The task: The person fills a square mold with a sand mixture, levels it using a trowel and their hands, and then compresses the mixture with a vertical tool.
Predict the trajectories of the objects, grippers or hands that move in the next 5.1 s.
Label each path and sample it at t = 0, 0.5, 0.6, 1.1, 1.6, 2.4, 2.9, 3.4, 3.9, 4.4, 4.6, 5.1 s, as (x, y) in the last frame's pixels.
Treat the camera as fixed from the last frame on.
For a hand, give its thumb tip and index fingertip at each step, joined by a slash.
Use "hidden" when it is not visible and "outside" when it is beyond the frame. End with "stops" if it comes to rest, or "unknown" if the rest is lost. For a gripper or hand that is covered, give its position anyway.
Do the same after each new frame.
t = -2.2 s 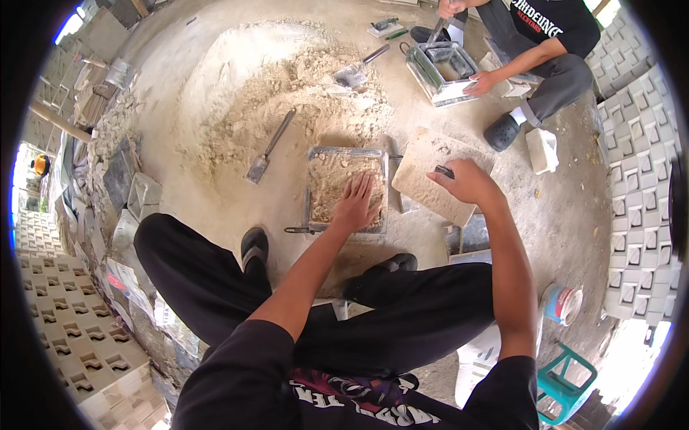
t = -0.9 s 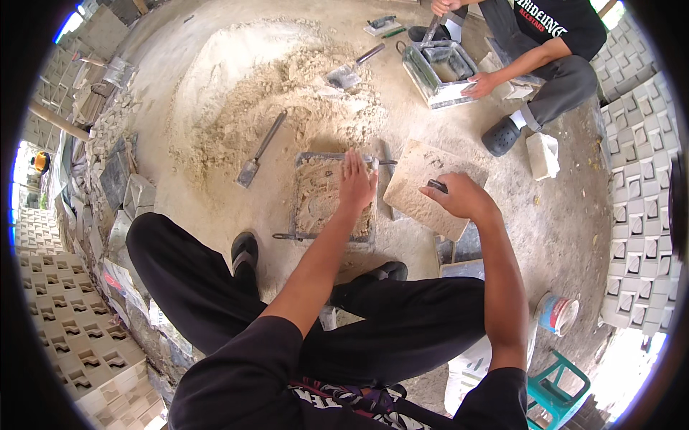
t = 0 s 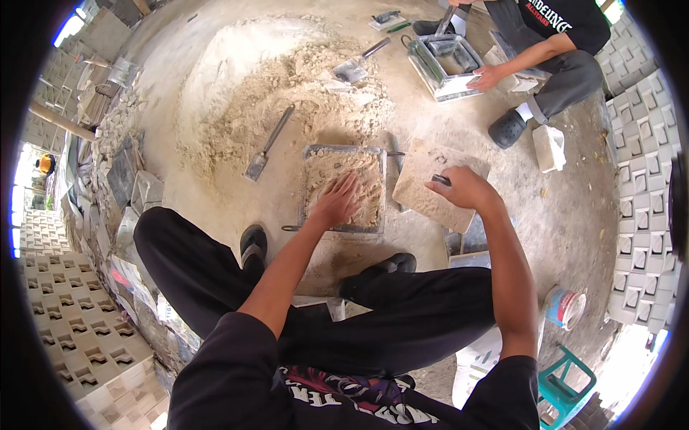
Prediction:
square trowel board with black handle: (440, 184) (429, 184) (430, 185) (419, 179) (423, 178) (424, 178) (427, 174) (428, 171) (433, 176) (434, 182) (430, 188) (414, 207)
left hand: (355, 200)/(356, 176) (353, 181)/(340, 157) (361, 193)/(350, 168) (335, 213)/(329, 189) (337, 173)/(319, 153) (337, 168)/(319, 148) (372, 175)/(354, 153) (385, 187)/(377, 161) (383, 209)/(378, 182) (371, 235)/(373, 205) (360, 225)/(353, 195) (343, 205)/(328, 178)
right hand: (430, 184)/(449, 189) (425, 184)/(445, 187) (426, 185)/(445, 188) (415, 181)/(436, 182) (419, 182)/(439, 183) (420, 182)/(438, 183) (422, 181)/(440, 182) (419, 179)/(438, 180) (424, 181)/(442, 182) (425, 181)/(442, 179) (422, 184)/(439, 181) (418, 196)/(440, 196)

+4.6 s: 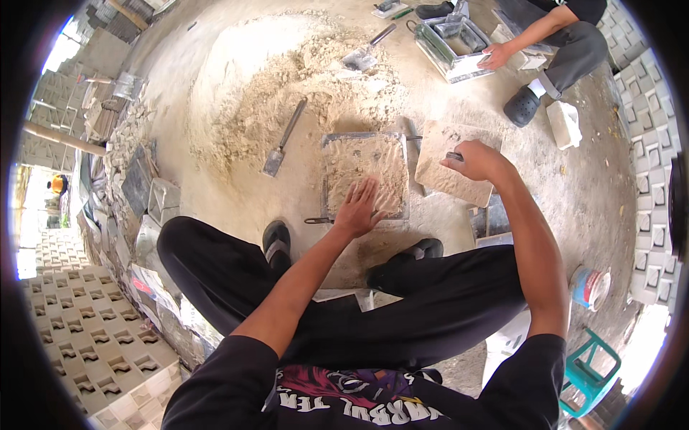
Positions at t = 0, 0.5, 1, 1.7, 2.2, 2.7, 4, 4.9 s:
square trowel board with black handle: (456, 162) (447, 181) (363, 143) (250, 155) (247, 152) (239, 154) (245, 161) (245, 161)
long metal tamper with flat head: (284, 138) (284, 138) (284, 138) (284, 138) (298, 132) (295, 108) (357, 177) (331, 190)
left hand: (384, 211)/(375, 181) (365, 192)/(348, 167) (310, 146)/(304, 138) (252, 166)/(255, 165) (246, 168)/(244, 170) (266, 147)/(266, 145) (332, 183)/(332, 191) (333, 184)/(335, 190)
right hand: (445, 164)/(461, 160) (442, 176)/(463, 175) (380, 125)/(399, 138) (294, 142)/(299, 150) (294, 131)/(306, 135) (290, 91)/(296, 110) (346, 157)/(347, 189) (323, 170)/(326, 194)

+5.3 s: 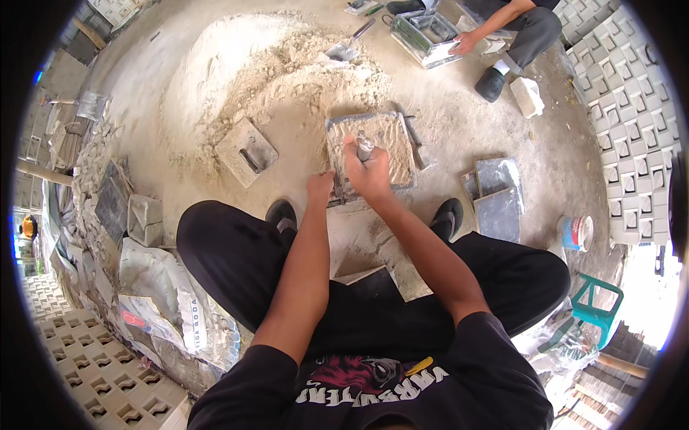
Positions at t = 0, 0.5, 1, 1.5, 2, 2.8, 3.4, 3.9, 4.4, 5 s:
long metal tamper with flat head: (365, 150) (381, 151) (413, 146) (416, 150) (378, 154) (404, 158) (413, 165) (428, 164) (433, 159) (426, 155)
left hand: (332, 168)/(333, 175) (333, 172)/(326, 173) (373, 199)/(338, 165) (359, 163)/(333, 131) (332, 175)/(328, 181) (374, 195)/(345, 159) (373, 190)/(344, 156) (369, 178)/(340, 153) (332, 168)/(316, 169) (330, 167)/(329, 180)
right hand: (349, 140)/(353, 165) (365, 140)/(369, 164) (402, 119)/(398, 145) (413, 118)/(404, 143) (364, 140)/(366, 164) (394, 135)/(394, 160) (410, 137)/(408, 160) (426, 135)/(422, 160) (425, 131)/(422, 155) (416, 135)/(412, 157)

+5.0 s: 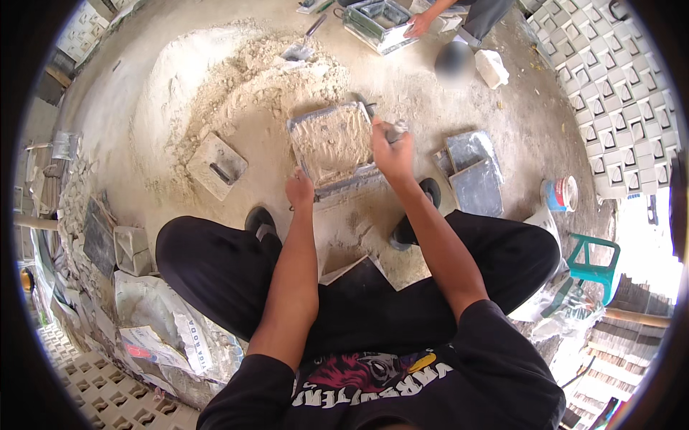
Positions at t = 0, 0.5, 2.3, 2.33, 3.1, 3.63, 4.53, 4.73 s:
long metal tamper with flat head: (389, 140) (376, 141) (329, 147) (328, 143) (312, 146) (323, 145) (315, 140) (316, 134)
left hand: (300, 168)/(301, 182) (297, 168)/(302, 178) (290, 171)/(302, 188) (290, 171)/(302, 188) (284, 174)/(306, 182) (282, 173)/(306, 177) (279, 164)/(299, 152) (277, 166)/(297, 155)
right hand: (375, 122)/(375, 145) (358, 126)/(362, 151) (310, 142)/(319, 162) (312, 139)/(320, 160) (288, 133)/(301, 157) (294, 132)/(305, 154) (295, 123)/(305, 143) (296, 115)/(306, 137)

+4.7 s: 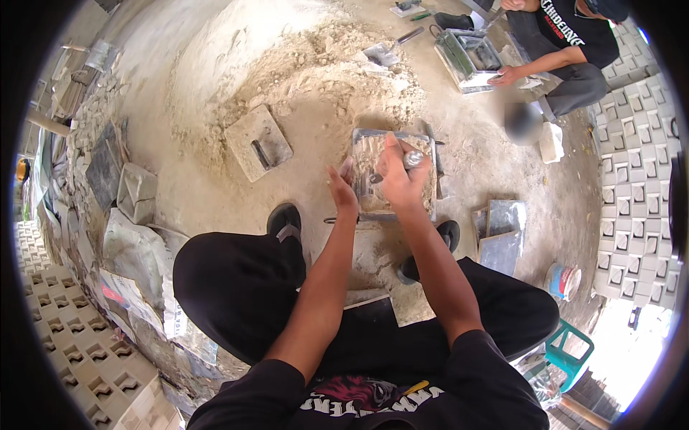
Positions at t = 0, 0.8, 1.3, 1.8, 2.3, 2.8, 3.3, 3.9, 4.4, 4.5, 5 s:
long metal tamper with flat head: (398, 168) (402, 150) (390, 134) (389, 124) (387, 120) (419, 122) (477, 168) (414, 121) (392, 114) (397, 117) (406, 130)
left hand: (326, 166)/(348, 159) (332, 167)/(350, 161) (341, 165)/(352, 161) (341, 168)/(351, 162) (341, 168)/(351, 165) (359, 148)/(347, 140) (368, 167)/(355, 145) (339, 184)/(340, 183) (340, 187)/(340, 187) stops
right hand: (385, 137)/(386, 166) (392, 123)/(394, 151) (386, 106)/(387, 131) (388, 95)/(391, 120) (382, 93)/(384, 117) (432, 91)/(435, 119) (473, 125)/(474, 156) (400, 90)/(399, 109) (386, 86)/(385, 113) (387, 87)/(385, 114) (403, 96)/(405, 120)

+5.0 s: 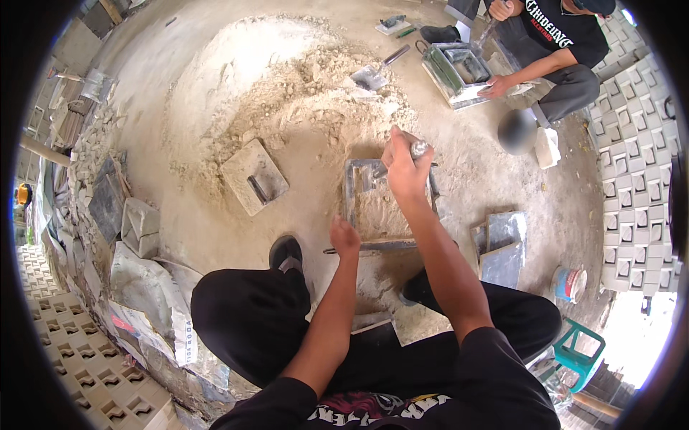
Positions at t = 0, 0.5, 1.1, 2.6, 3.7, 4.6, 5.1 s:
long metal tamper with flat head: (394, 163) (392, 179) (401, 204) (439, 205) (436, 206) (450, 225) (456, 229)
left hand: (339, 216)/(341, 216) (339, 206)/(342, 203) (335, 199)/(348, 187) (376, 226)/(370, 204) (372, 228)/(366, 205) (392, 235)/(388, 212) (396, 234)/(395, 213)
right hand: (390, 128)/(393, 154) (384, 152)/(387, 179) (386, 177)/(390, 203) (426, 184)/(420, 200) (427, 180)/(423, 201) (454, 195)/(442, 214) (469, 196)/(455, 218)

